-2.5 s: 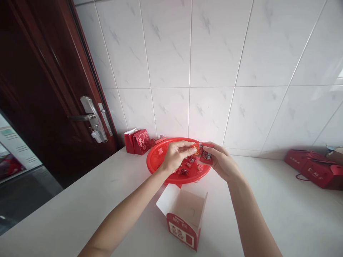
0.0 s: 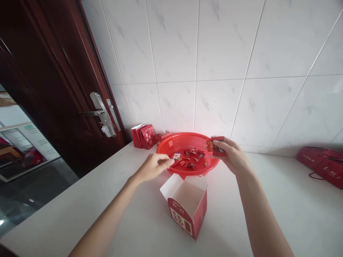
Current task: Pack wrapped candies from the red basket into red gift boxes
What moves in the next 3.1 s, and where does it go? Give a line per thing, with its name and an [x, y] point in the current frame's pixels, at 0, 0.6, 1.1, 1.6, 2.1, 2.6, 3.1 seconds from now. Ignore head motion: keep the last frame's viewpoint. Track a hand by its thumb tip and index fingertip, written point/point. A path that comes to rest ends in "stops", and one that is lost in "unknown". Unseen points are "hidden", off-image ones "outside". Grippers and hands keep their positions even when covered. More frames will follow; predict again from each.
bunch of red wrapped candies: [216, 146] [214, 147] [213, 149] [215, 148] [216, 145] [224, 144] [225, 146]
left hand: [174, 161]/[170, 169] [180, 187]/[180, 188] [182, 190]/[184, 191] [180, 188]/[183, 189] [177, 180]/[179, 181] [84, 156]/[75, 155] [52, 213]/[65, 205]
right hand: [212, 140]/[211, 141] [210, 141]/[208, 141] [210, 137]/[209, 143] [212, 135]/[211, 142] [211, 137]/[213, 140] [220, 136]/[218, 137] [221, 137]/[219, 138]

